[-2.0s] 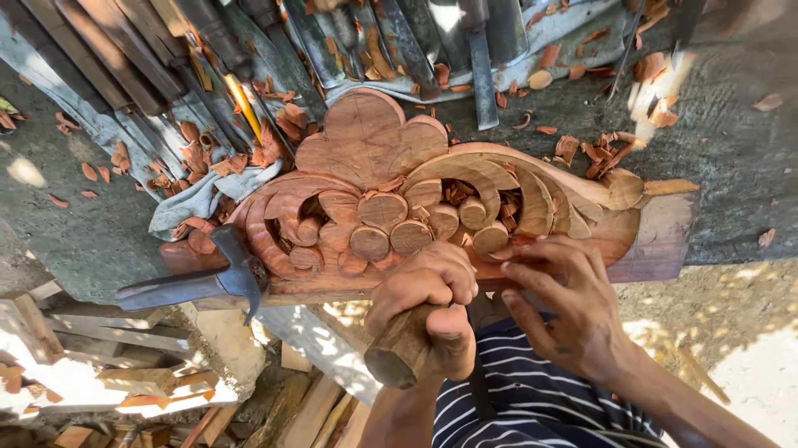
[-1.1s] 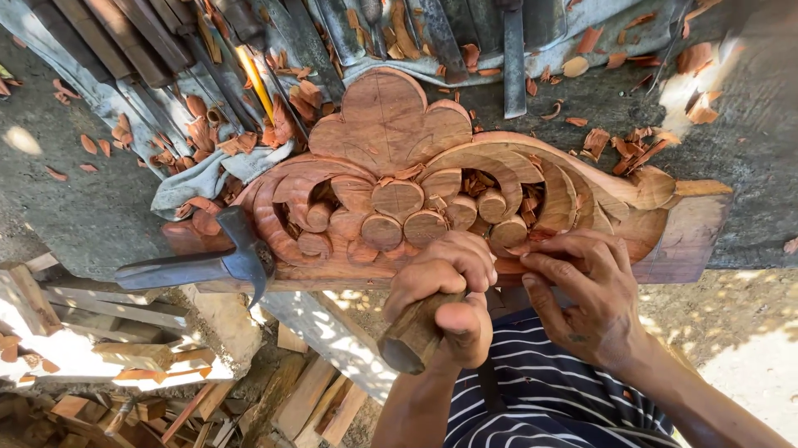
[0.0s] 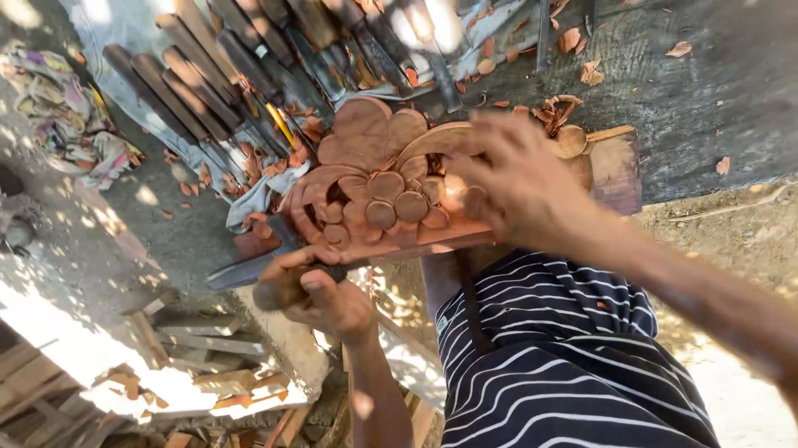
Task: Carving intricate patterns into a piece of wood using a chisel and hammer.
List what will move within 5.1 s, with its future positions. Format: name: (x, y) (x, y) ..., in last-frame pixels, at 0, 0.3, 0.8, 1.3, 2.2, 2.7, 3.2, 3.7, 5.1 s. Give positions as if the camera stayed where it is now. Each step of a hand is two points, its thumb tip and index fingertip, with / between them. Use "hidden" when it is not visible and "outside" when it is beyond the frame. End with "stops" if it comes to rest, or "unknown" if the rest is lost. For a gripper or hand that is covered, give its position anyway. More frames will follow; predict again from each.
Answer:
wooden-handled carving chisel: (305, 284) (315, 275) (421, 217) (441, 196) (457, 193) (465, 192) (443, 203) (468, 190) (598, 154)
left hand: (304, 289)/(299, 268) (306, 277)/(304, 250) (463, 235)/(443, 203) (480, 217)/(466, 182) (489, 229)/(483, 203) (459, 227)/(447, 183) (414, 280)/(387, 220) unknown
right hand: (459, 198)/(446, 158) (442, 235)/(452, 184) (521, 186)/(540, 182) (539, 172)/(549, 167) (397, 189)/(385, 151) (545, 185)/(576, 133) (433, 196)/(440, 210) (479, 166)/(460, 193) (587, 176)/(570, 170)

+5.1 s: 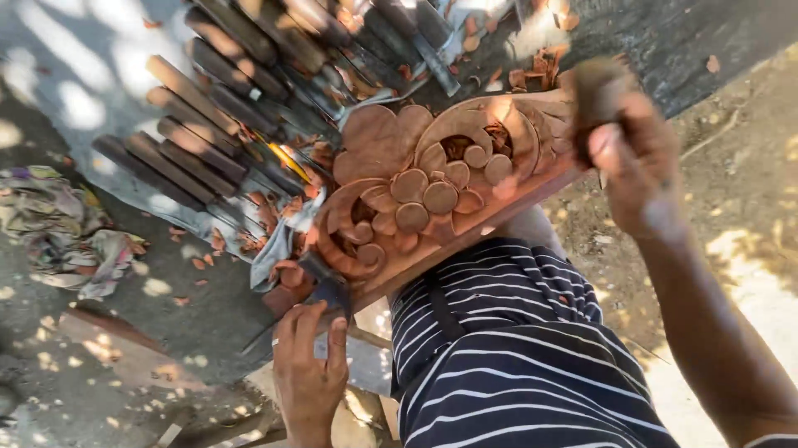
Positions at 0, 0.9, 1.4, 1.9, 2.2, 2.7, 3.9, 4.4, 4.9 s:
wooden-handled carving chisel: (601, 118) (668, 129) (514, 259) (464, 227) (474, 220) (449, 231) (451, 222) (445, 231) (462, 213)
left hand: (339, 320)/(323, 307) (466, 212)/(461, 189) (412, 245)/(423, 228) (492, 219)/(486, 193) (486, 219)/(492, 189) (547, 209)/(516, 166) (438, 281)/(432, 276) (514, 163)/(461, 161) (473, 239)/(445, 236)
right hand: (596, 145)/(578, 144) (635, 135)/(642, 122) (514, 286)/(504, 246) (449, 278)/(439, 237) (450, 259)/(448, 225) (447, 269)/(444, 221) (446, 242)/(457, 236) (441, 225)/(442, 235) (443, 228)/(460, 232)

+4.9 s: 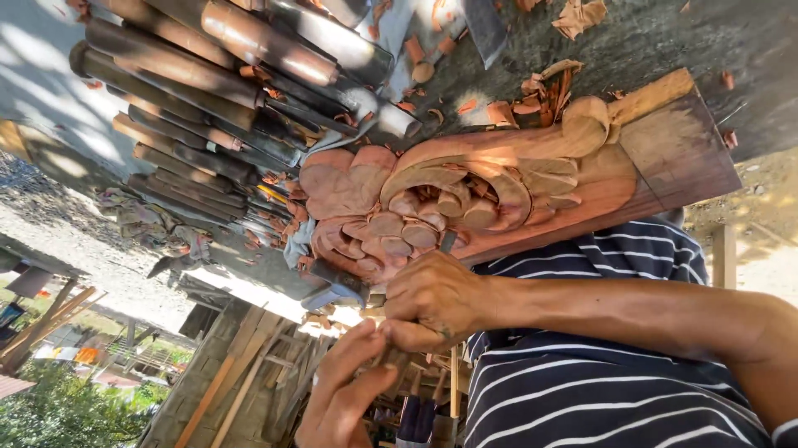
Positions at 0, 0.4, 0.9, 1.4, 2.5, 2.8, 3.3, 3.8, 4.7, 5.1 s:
wooden-handled carving chisel: (411, 321) (413, 318) (412, 326) (417, 357) (410, 333) (407, 329) (409, 382) (405, 343) (421, 351) (441, 344)
left hand: (392, 422)/(385, 370) (451, 371)/(410, 281) (375, 393)/(377, 372) (374, 389)/(363, 354) (349, 404)/(351, 378) (349, 408)/(347, 401) outside/(394, 364) outside/(421, 353) outside/(307, 409) (421, 380)/(435, 329)
right hand: (395, 332)/(420, 320) (403, 328)/(408, 315) (394, 329)/(421, 323) (400, 348)/(421, 341) (391, 331)/(413, 331) (387, 323)/(421, 322) (396, 379)/(409, 359) (397, 345)/(391, 318) (431, 342)/(415, 324) (437, 376)/(421, 334)

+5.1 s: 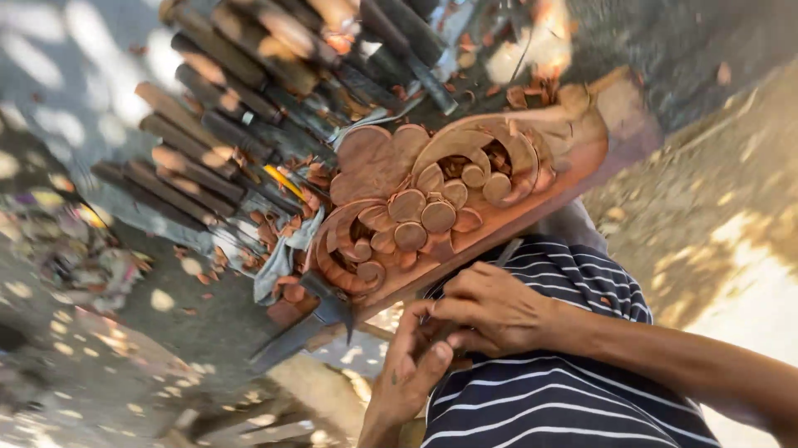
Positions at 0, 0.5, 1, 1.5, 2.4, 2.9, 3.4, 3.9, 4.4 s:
wooden-handled carving chisel: (459, 311) (490, 306) (495, 282) (494, 277) (489, 277) (503, 272) (551, 312) (561, 298) (508, 310)
left hand: (443, 339)/(444, 310) (529, 333)/(500, 309) (517, 293)/(510, 281) (521, 286)/(517, 279) (517, 282)/(510, 279) (525, 279)/(514, 270) (588, 329)/(563, 319) (585, 331)/(559, 309) (539, 334)/(533, 314)
right hand: (454, 341)/(439, 304) (473, 344)/(451, 322) (481, 321)/(483, 310) (482, 310)/(493, 296) (486, 296)/(492, 289) (492, 298)/(494, 285) (437, 226)/(419, 230) (423, 216)/(426, 210) (510, 346)/(487, 321)

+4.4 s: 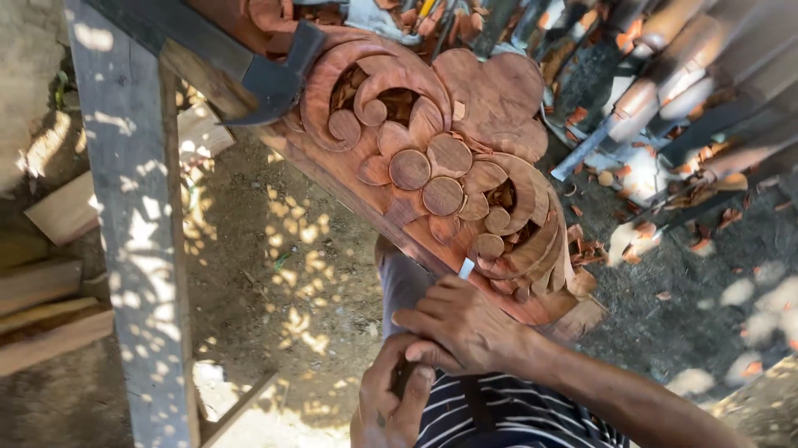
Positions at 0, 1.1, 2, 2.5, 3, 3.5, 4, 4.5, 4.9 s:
wooden-handled carving chisel: (426, 336) (432, 261) (419, 345) (548, 331) (592, 271) (566, 273) (544, 274) (556, 248) (557, 324)
claw hammer with dark handle: (231, 65) (231, 65) (231, 65) (231, 65) (297, 94) (579, 251) (681, 320) (615, 315) (531, 154)
left hand: (422, 375)/(428, 355) (419, 279)/(423, 276) (469, 421)/(461, 362) (395, 277)/(419, 209) (276, 123)/(267, 77) (508, 270)/(552, 217) (574, 261)/(697, 250) (558, 264)/(639, 270) (473, 199)/(513, 149)
right hand: (408, 364)/(403, 322) (424, 251)/(419, 238) (413, 380)/(434, 331) (487, 305)/(501, 304) (544, 242)/(546, 246) (523, 230)/(533, 233) (517, 234)/(527, 229) (503, 245)/(526, 237) (520, 347)/(570, 309)

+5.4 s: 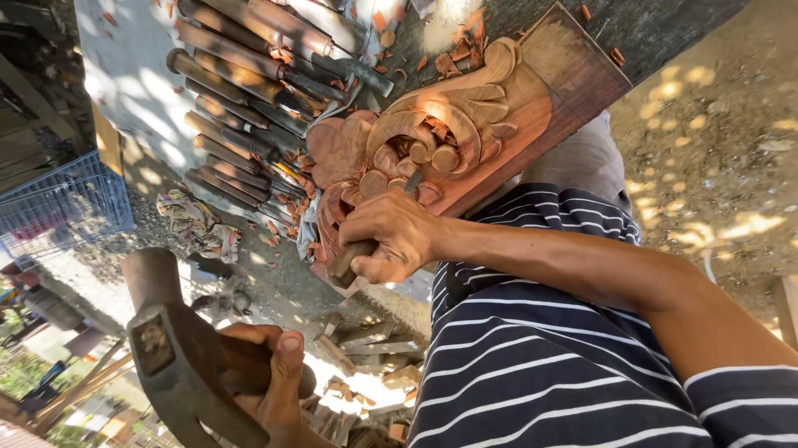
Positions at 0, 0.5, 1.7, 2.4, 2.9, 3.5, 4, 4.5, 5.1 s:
wooden-handled carving chisel: (372, 236) (367, 220) outside (541, 137) (459, 217) outside (237, 36) (462, 222) (462, 201)
claw hammer with dark handle: (206, 367) (227, 367) (364, 261) (348, 271) stops
left hand: (296, 335)/(264, 340) (322, 329)/(300, 324) (379, 274)/(354, 273) (378, 278)/(352, 264) (476, 256)/(460, 221) (364, 279)/(356, 256) (277, 294)/(266, 253) (495, 246)/(469, 217) (485, 226)/(478, 213)
right hand: (363, 269)/(356, 248) (371, 242)/(356, 226) (570, 4)/outside (514, 161)/(498, 122) (440, 255)/(427, 215) outside (252, 33)/(218, 15) (445, 249)/(418, 230) (443, 224)/(440, 215)

